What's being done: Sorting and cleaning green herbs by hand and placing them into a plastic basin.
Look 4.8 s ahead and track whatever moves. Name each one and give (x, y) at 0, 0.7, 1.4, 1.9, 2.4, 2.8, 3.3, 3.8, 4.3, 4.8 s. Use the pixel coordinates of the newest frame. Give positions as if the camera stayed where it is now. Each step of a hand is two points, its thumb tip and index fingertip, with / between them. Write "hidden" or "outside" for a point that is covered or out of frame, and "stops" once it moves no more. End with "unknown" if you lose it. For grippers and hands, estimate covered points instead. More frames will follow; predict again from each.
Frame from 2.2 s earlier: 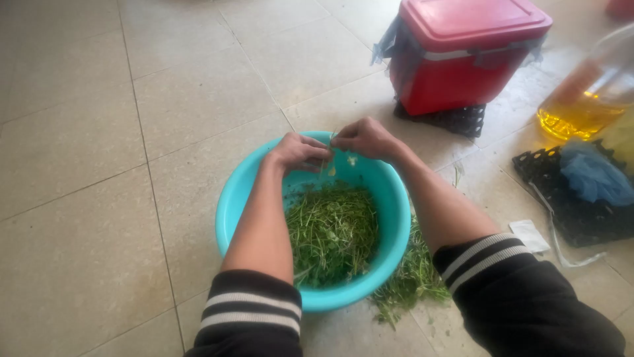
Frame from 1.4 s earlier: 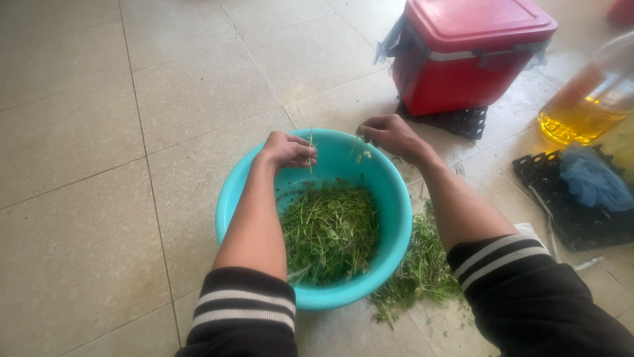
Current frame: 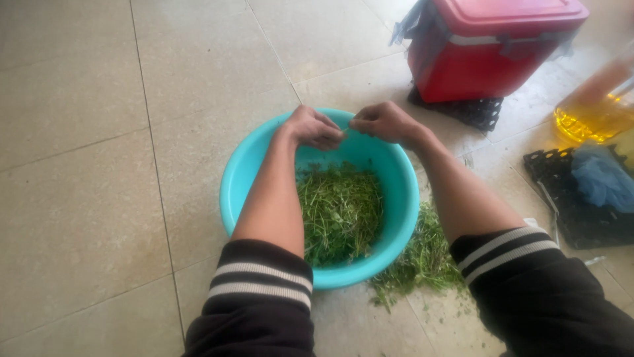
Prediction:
turquoise plastic basin: (320, 198) (320, 198) (314, 202) (319, 229) stops
green herb sprig: hidden hidden (440, 167) (425, 151) (385, 171) (365, 209) (366, 192) hidden hidden hidden
left hand: (343, 139)/(341, 129) (351, 168)/(354, 172) (339, 301)/(337, 283) (373, 267)/(372, 262) (392, 177)/(385, 175) (363, 208)/(366, 205) (369, 212)/(370, 209) (344, 249)/(341, 250) (331, 242)/(327, 238) (331, 245)/(328, 246)
right hand: (353, 124)/(351, 122) (435, 233)/(437, 237) (446, 177)/(440, 166) (435, 159)/(432, 114) (385, 191)/(382, 189) (386, 181)/(388, 183) (369, 204)/(363, 208) (399, 215)/(386, 216) (373, 146)/(374, 134) (378, 180)/(375, 174)

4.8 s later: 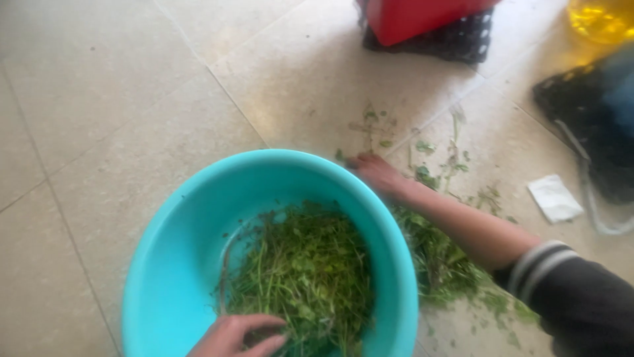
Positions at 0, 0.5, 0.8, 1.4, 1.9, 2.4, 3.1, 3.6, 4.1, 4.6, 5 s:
turquoise plastic basin: (269, 288) (266, 287) (222, 262) (175, 234) (223, 268) (253, 264) (275, 290) stops
pile of green herbs: (444, 253) (491, 287) (477, 276) (459, 269) (463, 262) (427, 259) (472, 326) outside stops
thin herb stem: hidden hidden hidden hidden hidden hidden hidden hidden (509, 215) (390, 265) (346, 296)
left hand: (285, 337)/(289, 322) outside/(363, 323) (350, 353)/(350, 333) outside/(232, 319) outside outside outside (363, 327)/(380, 294) (391, 312)/(393, 288) (382, 308)/(381, 284) (365, 348)/(365, 335)
right hand: (346, 188)/(342, 178) (399, 244)/(388, 233) (379, 288)/(359, 274) (412, 259)/(386, 231) (399, 337)/(384, 318) (338, 122)/(338, 104) (477, 248)/(467, 215) (460, 243)/(456, 236) (515, 186)/(506, 194) (398, 264)/(385, 243) (355, 311)/(357, 307)

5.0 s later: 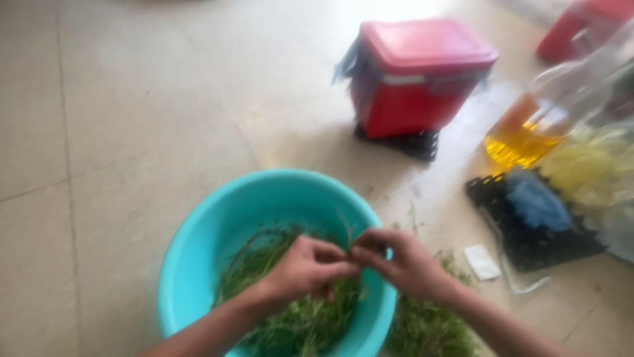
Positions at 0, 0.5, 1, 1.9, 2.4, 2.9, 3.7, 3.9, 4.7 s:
thin herb stem: (349, 244) (338, 245) (315, 246) (320, 223) (335, 225) (339, 224) (332, 212) hidden hidden
left hand: (359, 269)/(357, 272) (346, 275)/(342, 272) (317, 265)/(313, 266) (337, 245)/(337, 248) (342, 250)/(342, 258) (338, 243)/(336, 265) (327, 230)/(312, 252) (332, 231)/(308, 253) (329, 235)/(331, 224)
right hand: (353, 253)/(353, 256) (339, 261)/(343, 265) (349, 260)/(351, 268) (331, 266)/(333, 266) (334, 266)/(336, 269) (336, 257)/(339, 264) (349, 244)/(344, 249) (348, 242)/(348, 251) (400, 227)/(400, 224)

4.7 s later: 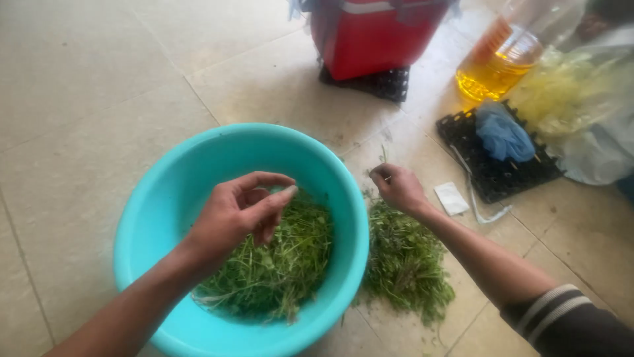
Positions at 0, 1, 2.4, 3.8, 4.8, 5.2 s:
green herb sprig: (371, 176) (378, 160) (306, 207) hidden hidden hidden
green herb sprig: hidden hidden (377, 158) (384, 164) (286, 190) (283, 182)
left hand: (288, 196)/(291, 182) (306, 206)/(310, 206) (309, 220)/(311, 212) (280, 223)/(277, 224) (290, 200)/(294, 197) (291, 199)/(288, 198)
right hand: (370, 175)/(370, 172) (386, 142)/(384, 144) (310, 210)/(304, 205) (384, 170)/(385, 175) (292, 198)/(286, 187) (315, 167)/(310, 166)

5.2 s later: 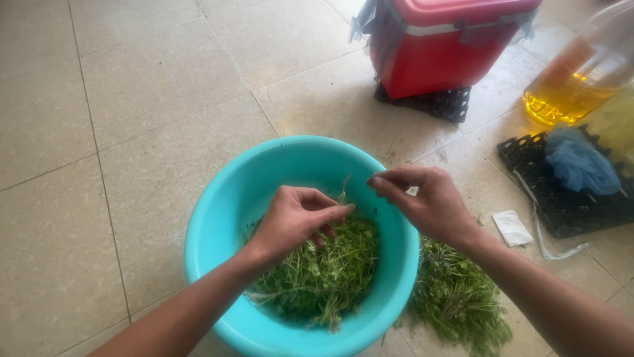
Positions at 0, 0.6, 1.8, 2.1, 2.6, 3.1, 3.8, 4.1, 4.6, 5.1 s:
leafy herb sprig: hidden hidden hidden (436, 228) (437, 194) (362, 199) (357, 202) (348, 204) (351, 204) (355, 202)
left hand: (350, 210)/(345, 209) (355, 201)/(350, 204) (337, 221)/(323, 232) (344, 224)/(334, 232) (359, 230)/(358, 230) (385, 226)/(379, 220) (366, 224)/(366, 223) (360, 226)/(361, 225) (363, 227)/(364, 225) (362, 225)/(362, 219)
right hand: (374, 183)/(369, 182) (343, 216)/(338, 213) (433, 221)/(427, 222) (440, 235)/(437, 234) (448, 178)/(443, 179) (366, 204)/(359, 204) (363, 207)/(358, 207) (383, 183)/(377, 182) (364, 204)/(357, 202) (361, 213)/(361, 213)

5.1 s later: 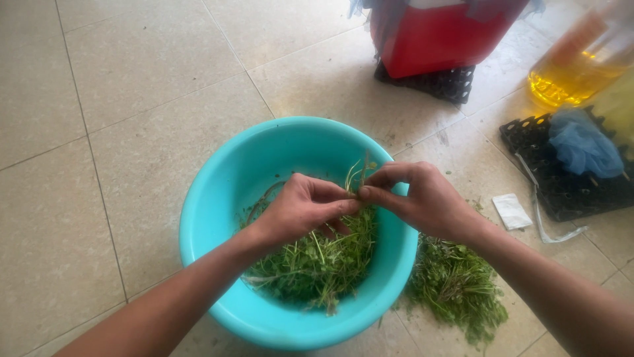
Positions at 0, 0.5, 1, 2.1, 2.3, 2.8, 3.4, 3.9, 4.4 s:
green herb sprig: hidden hidden hidden hidden hidden hidden hidden (423, 190) (365, 193)
left hand: (361, 206)/(361, 200) (357, 208)/(359, 212) (353, 207)/(352, 204) (346, 202)/(351, 199) (349, 203)/(352, 204) (338, 215)/(324, 227) (347, 218)/(346, 215) (356, 220)/(358, 217) (365, 224)/(366, 216)
right hand: (360, 194)/(361, 194) (377, 190)/(377, 189) (367, 192)/(360, 191) (372, 189)/(371, 190) (370, 184)/(376, 181) (416, 192)/(416, 197) (432, 232)/(433, 229) (431, 174)/(427, 178) (368, 190)/(367, 199)

